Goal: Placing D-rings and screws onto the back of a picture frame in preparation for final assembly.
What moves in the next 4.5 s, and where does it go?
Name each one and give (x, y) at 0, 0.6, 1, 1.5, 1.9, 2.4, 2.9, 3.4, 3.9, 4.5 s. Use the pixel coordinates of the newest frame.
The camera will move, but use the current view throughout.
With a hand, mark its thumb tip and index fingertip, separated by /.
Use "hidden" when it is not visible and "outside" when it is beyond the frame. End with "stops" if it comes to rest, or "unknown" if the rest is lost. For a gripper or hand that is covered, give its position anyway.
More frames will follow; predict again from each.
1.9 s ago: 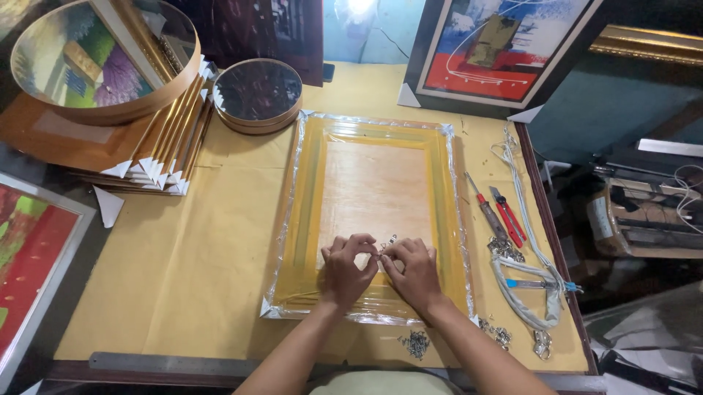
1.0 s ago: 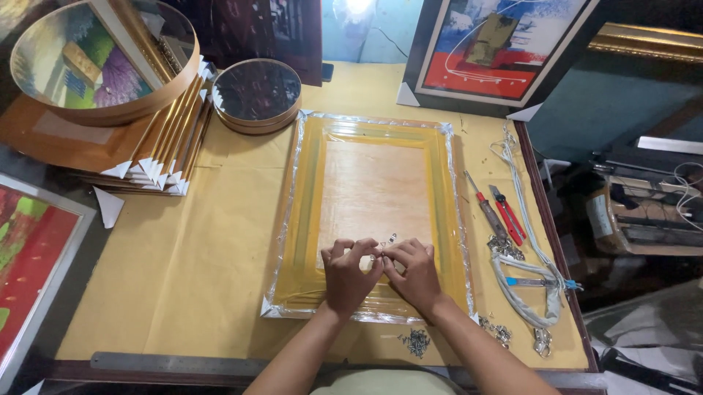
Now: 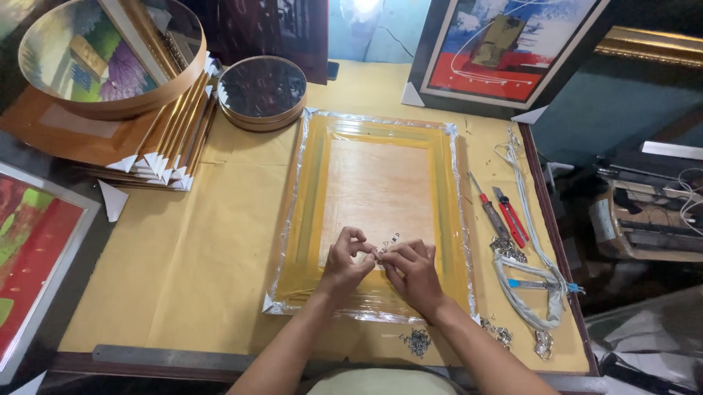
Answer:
small folded metal hanger plate: (395, 237) (395, 237) (395, 237) (395, 237) (395, 238) (385, 245) (380, 249) (383, 252) (377, 252) (375, 243)
small metal D-ring hanger: (378, 257) (384, 253) (384, 250) (391, 251) hidden hidden hidden hidden hidden hidden
left hand: (372, 259)/(365, 243) (381, 257)/(383, 254) (382, 260)/(385, 247) (370, 250)/(373, 244) (371, 252)/(372, 245) (382, 253)/(381, 248) (365, 247)/(365, 240) (377, 252)/(377, 241) (369, 245)/(370, 244) (372, 249)/(371, 245)
right hand: (384, 262)/(378, 263) (385, 256)/(385, 256) (386, 254)/(384, 252) (393, 250)/(394, 249) (396, 242)/(397, 235) (389, 248)/(388, 246) (387, 256)/(384, 245) (388, 248)/(387, 247) (383, 256)/(384, 249) (384, 253)/(385, 250)

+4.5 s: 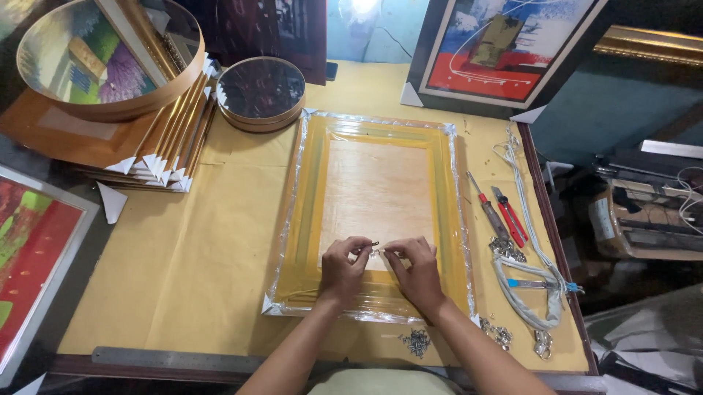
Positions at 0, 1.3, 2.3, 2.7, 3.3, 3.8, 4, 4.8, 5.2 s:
small triangular wire ring: (382, 251) (385, 252) (385, 250) (388, 248) (387, 249) (398, 240) (387, 245) (388, 238) (383, 240)
left hand: (372, 250)/(371, 245) (379, 256)/(379, 254) (381, 259)/(379, 257) (383, 260)/(382, 258) (380, 258)/(378, 257) (366, 241)/(367, 242) (376, 245)/(376, 246) stops
right hand: (383, 254)/(385, 251) (383, 255)/(383, 249) (385, 254)/(386, 256) (388, 255)/(392, 261) (385, 255)/(388, 259) (399, 241)/(399, 240) (388, 249)/(389, 245) (391, 239)/(389, 232) (384, 242)/(383, 235)

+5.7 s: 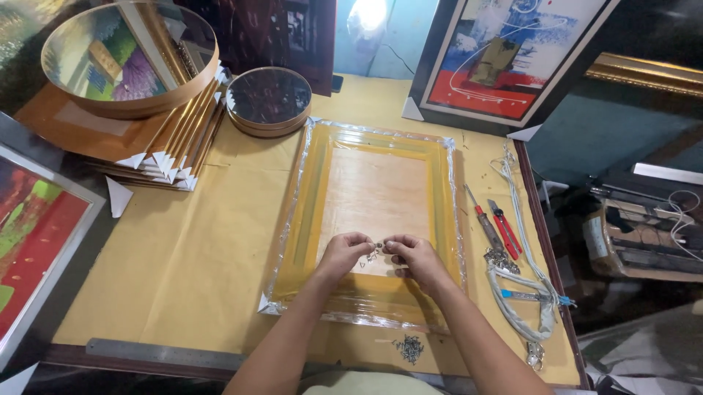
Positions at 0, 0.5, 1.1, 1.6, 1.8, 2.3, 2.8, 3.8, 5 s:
right hand: (385, 245)/(383, 241) (376, 254)/(377, 254) (373, 248)/(377, 252) (383, 242)/(382, 232) (381, 245)/(378, 237) (377, 244)/(379, 233) (377, 247)/(375, 238) (379, 244)/(377, 241) (389, 245)/(386, 241)

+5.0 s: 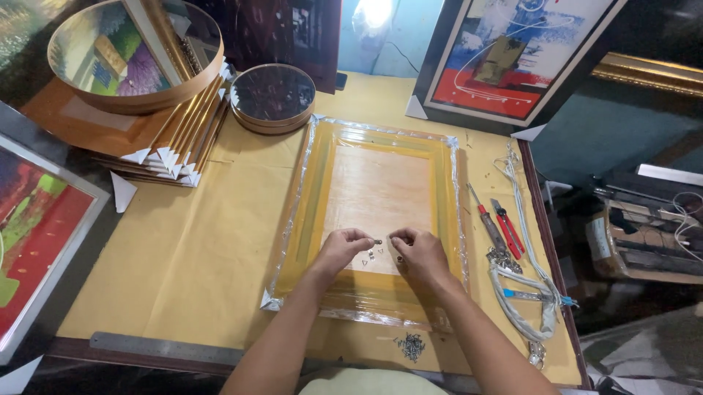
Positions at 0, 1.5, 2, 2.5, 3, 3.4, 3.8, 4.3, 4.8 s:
right hand: (392, 243)/(389, 239) (380, 245)/(386, 231) (384, 248)/(378, 241) (382, 251)/(375, 241) (381, 250)/(379, 240) (380, 247)/(379, 237) (381, 247)/(375, 236) (380, 248)/(376, 239) (380, 248)/(384, 238)

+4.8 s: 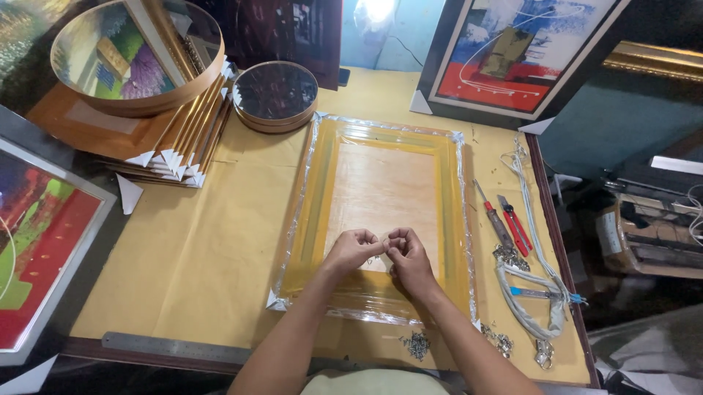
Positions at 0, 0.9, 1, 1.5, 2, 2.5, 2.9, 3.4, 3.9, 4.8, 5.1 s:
small folded metal hanger plate: (386, 242) (388, 244) (389, 245) (380, 244) (345, 234) (329, 253) (371, 287) (426, 319) (435, 322) (457, 317) (437, 292)
small triangular wire ring: (388, 242) (394, 242) (395, 242) (383, 247) (360, 250) (334, 254) (395, 291) hidden hidden (461, 319) (440, 293)
left hand: (389, 248)/(379, 248) (383, 240)/(387, 243) (385, 244)/(390, 244) (379, 244)/(382, 238) (339, 238)/(348, 227) (321, 259)/(325, 250) (366, 292)/(372, 285) (420, 319)/(426, 314) (432, 326)/(432, 316) (455, 322)/(450, 311) (433, 297)/(430, 290)
right hand: (386, 248)/(390, 237) (391, 247)/(399, 238) (393, 247)/(403, 238) (380, 250)/(394, 246) (348, 242)/(357, 235) (333, 257)/(333, 259) (394, 292)/(396, 291) (447, 349)/(446, 338) (441, 358)/(438, 344) (463, 331)/(456, 315) (442, 300)/(440, 288)

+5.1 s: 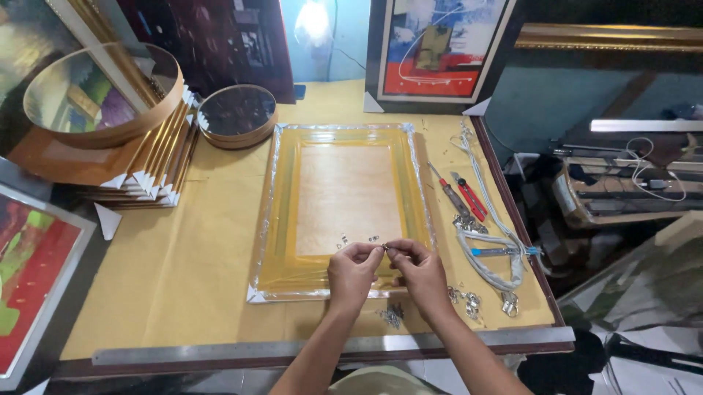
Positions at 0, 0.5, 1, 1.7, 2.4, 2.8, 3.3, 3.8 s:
small folded metal hanger plate: (384, 248) (333, 213) (325, 188) (348, 179) stops
small triangular wire ring: (387, 248) (335, 214) (327, 188) (349, 178) stops
left hand: (381, 252)/(381, 248) (326, 217)/(329, 219) (315, 193)/(314, 190) (341, 184)/(341, 177) (338, 183)/(336, 178) (341, 184)/(341, 178) (348, 187)/(345, 182) (341, 184)/(339, 177)
right hand: (388, 252)/(388, 244) (338, 219)/(341, 215) (335, 196)/(339, 190) (355, 183)/(353, 181) (348, 183)/(346, 183) (351, 181)/(350, 183) (355, 176)/(354, 191) (354, 182)/(354, 181)

